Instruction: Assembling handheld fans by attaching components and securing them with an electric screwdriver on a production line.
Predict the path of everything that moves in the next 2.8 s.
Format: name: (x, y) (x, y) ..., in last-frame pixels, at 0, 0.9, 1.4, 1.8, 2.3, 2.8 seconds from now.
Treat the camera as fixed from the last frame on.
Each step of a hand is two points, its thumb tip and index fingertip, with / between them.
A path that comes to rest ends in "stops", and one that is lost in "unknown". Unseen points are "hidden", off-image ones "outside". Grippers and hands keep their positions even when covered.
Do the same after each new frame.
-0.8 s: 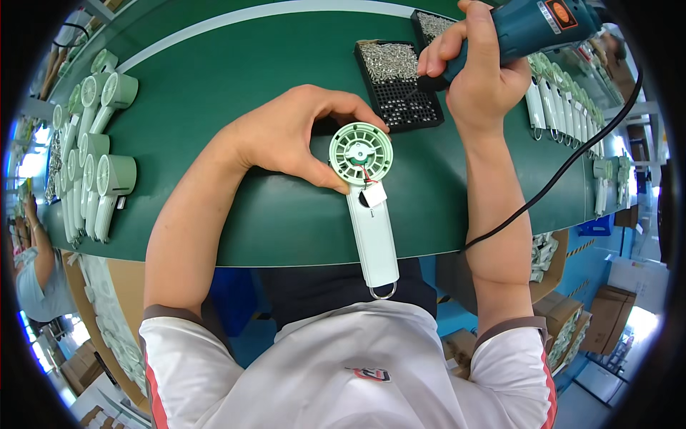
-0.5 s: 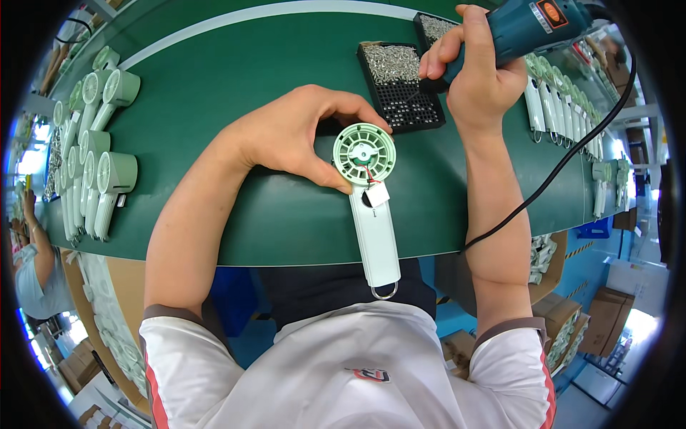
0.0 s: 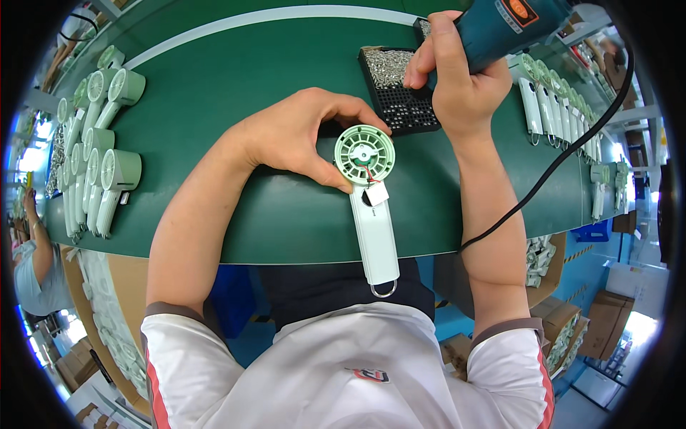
teal electric screwdriver: (493, 29) (539, 112) (513, 107) (481, 66) (474, 72) (467, 185)
left hand: (350, 188)/(382, 135) (352, 190)/(386, 136) (351, 192)/(385, 137) (340, 184)/(373, 131) (343, 189)/(379, 137) (337, 179)/(381, 123)
right hand: (437, 25)/(432, 19) (590, 88)/(516, 24) (513, 65)/(425, 24) (388, 89)/(383, 83) (409, 108)/(394, 81) (480, 172)/(487, 145)

